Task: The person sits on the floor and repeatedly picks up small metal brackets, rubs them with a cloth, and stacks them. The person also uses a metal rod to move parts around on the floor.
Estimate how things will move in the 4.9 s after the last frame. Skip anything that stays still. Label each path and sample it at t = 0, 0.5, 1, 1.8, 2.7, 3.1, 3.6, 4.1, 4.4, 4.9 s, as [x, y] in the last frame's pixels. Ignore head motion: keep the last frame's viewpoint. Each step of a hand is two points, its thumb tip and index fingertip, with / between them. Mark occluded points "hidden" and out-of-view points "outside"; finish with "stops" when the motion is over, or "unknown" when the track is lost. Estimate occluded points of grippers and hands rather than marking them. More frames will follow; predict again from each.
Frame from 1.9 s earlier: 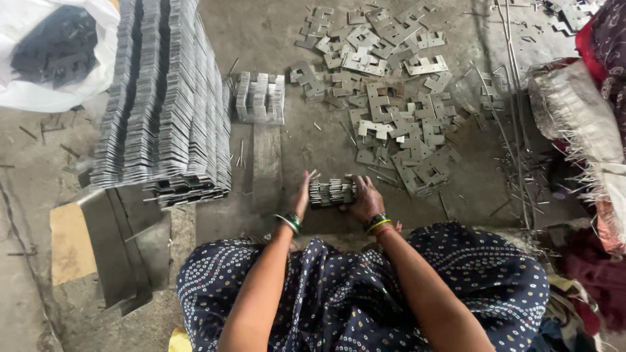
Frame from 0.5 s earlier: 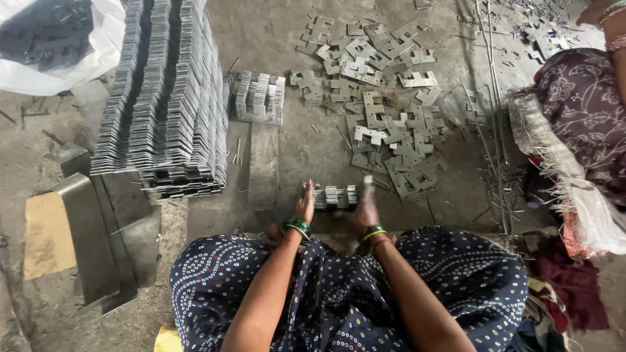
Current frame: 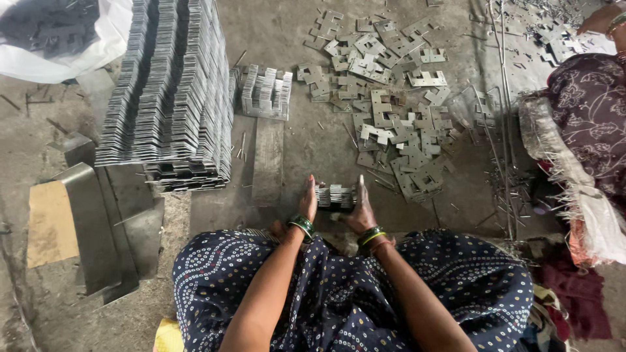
stack of notched metal brackets: [335, 197] [334, 204] [321, 170] [274, 116] stops
left hand: [310, 176]/[321, 182] [332, 193]/[316, 178] [292, 198]/[291, 197] [294, 202]/[294, 199] [354, 183]/[348, 180] [349, 181]/[344, 178] stops
right hand: [337, 214]/[368, 173] [329, 210]/[334, 189] [318, 173]/[327, 164] [267, 138]/[269, 100] [397, 181]/[403, 166] [405, 182]/[402, 168] [383, 171]/[380, 161] [378, 134]/[388, 116] [378, 170]/[379, 151] [363, 177]/[369, 165]

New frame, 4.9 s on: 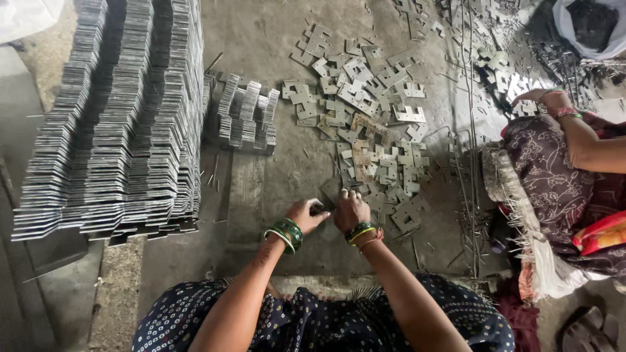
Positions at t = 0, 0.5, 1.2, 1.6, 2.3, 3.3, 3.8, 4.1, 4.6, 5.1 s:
stack of notched metal brackets: [331, 196] [306, 200] [307, 199] [310, 198] [308, 198] [313, 195] [310, 193] [311, 193] stops
left hand: [329, 214]/[321, 208] [299, 176]/[315, 179] [301, 175]/[302, 180] [312, 183]/[315, 183] [309, 178]/[313, 181] [305, 175]/[310, 177] [300, 175]/[305, 173] [301, 173]/[302, 171] [297, 170]/[313, 179] [300, 172]/[318, 177]
right hand: [337, 210]/[344, 197] [359, 177]/[358, 164] [355, 181]/[355, 178] [357, 176]/[364, 163] [349, 219]/[360, 196] [353, 203]/[349, 183] [348, 167]/[357, 159] [344, 168]/[350, 159] [363, 179]/[364, 163] [366, 216]/[368, 200]

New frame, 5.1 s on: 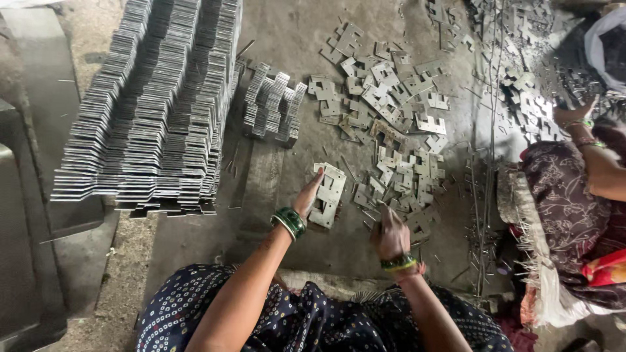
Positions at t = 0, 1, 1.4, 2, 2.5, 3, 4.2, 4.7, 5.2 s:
left hand: [319, 170]/[336, 176] [300, 166]/[311, 169] [297, 165]/[301, 169] [309, 172]/[314, 170] [308, 171]/[326, 179] [315, 182]/[315, 180] [319, 178]/[323, 174] [313, 177]/[315, 170] [314, 172]/[320, 169]
right hand: [378, 221]/[382, 206] [383, 191]/[384, 178] [367, 184]/[374, 178] [357, 191]/[368, 181] [374, 199]/[379, 183] [412, 220]/[417, 205] [376, 219]/[375, 208] [365, 205]/[386, 190] [370, 203]/[373, 191]

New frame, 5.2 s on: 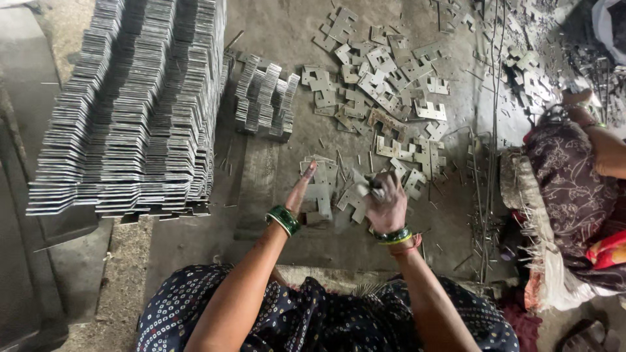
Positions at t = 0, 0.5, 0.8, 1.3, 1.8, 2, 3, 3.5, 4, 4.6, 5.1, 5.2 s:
left hand: [308, 166]/[315, 162] [307, 170]/[313, 163] [300, 168]/[314, 169] [304, 174]/[305, 170] [310, 175]/[315, 171] [308, 176]/[313, 172] [314, 179]/[315, 174] [317, 181]/[321, 176] [312, 188]/[324, 186] [315, 186]/[322, 183] [315, 181]/[317, 176] [310, 179]/[316, 175]
right hand: [367, 195]/[369, 182] [367, 210]/[371, 200] [377, 187]/[379, 174] [401, 192]/[406, 192] [383, 177]/[409, 168] [384, 171]/[404, 167] [400, 190]/[406, 178] [389, 177]/[391, 170] [386, 159]/[386, 144] [373, 184]/[378, 162] [373, 165]/[369, 155] [367, 161]/[366, 144]

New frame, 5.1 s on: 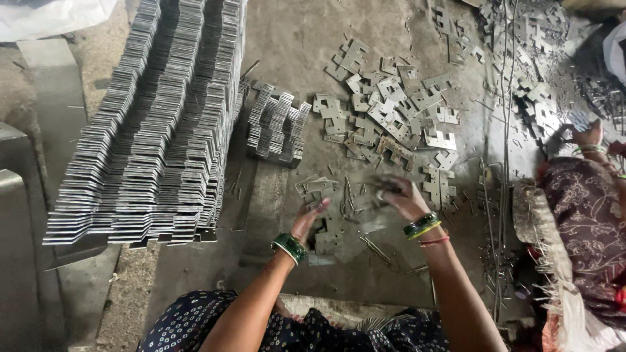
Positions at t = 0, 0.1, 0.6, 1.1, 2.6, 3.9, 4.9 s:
stack of notched metal brackets: [320, 215] [319, 213] [317, 206] [322, 213] [325, 207] [326, 227] [337, 224]
left hand: [323, 203]/[325, 198] [319, 202]/[324, 197] [318, 199]/[322, 198] [319, 201]/[325, 200] [329, 207]/[334, 206] [319, 195]/[307, 203] [352, 194]/[341, 184]
right hand: [381, 189]/[378, 178] [375, 185]/[374, 168] [341, 186]/[351, 165] [345, 229]/[352, 208] [416, 262]/[414, 267] [330, 244]/[344, 227] [327, 229]/[339, 213]

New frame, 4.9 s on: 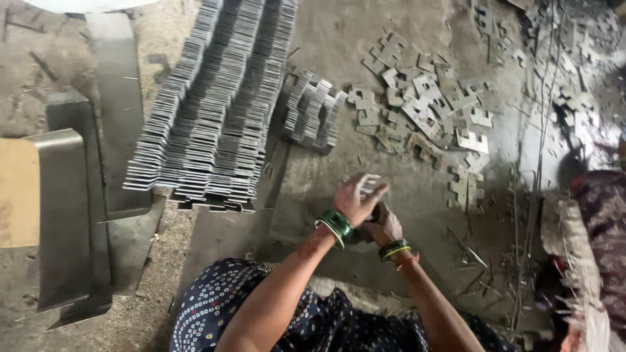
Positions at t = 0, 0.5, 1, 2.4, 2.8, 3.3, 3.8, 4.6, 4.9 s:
stack of notched metal brackets: [368, 217] [300, 159] [315, 146] stops
thin bent metal rod: [513, 225] [513, 225] [513, 225] [540, 237] [536, 259] [536, 270] [553, 305] [551, 173] [471, 192]
left hand: [387, 188]/[376, 178] [373, 169]/[365, 163] [369, 177]/[369, 174] [378, 185]/[372, 181] [379, 191]/[374, 186] [380, 216]/[376, 207] [371, 248]/[372, 232] [362, 231]/[358, 217] [358, 224]/[352, 211]
right hand: [356, 221]/[369, 207] [298, 181]/[304, 147] [409, 199]/[422, 184] [530, 293]/[537, 278] [536, 332]/[542, 308] [532, 328]/[528, 305] outside [508, 213]/[512, 211] [434, 212]/[451, 203]

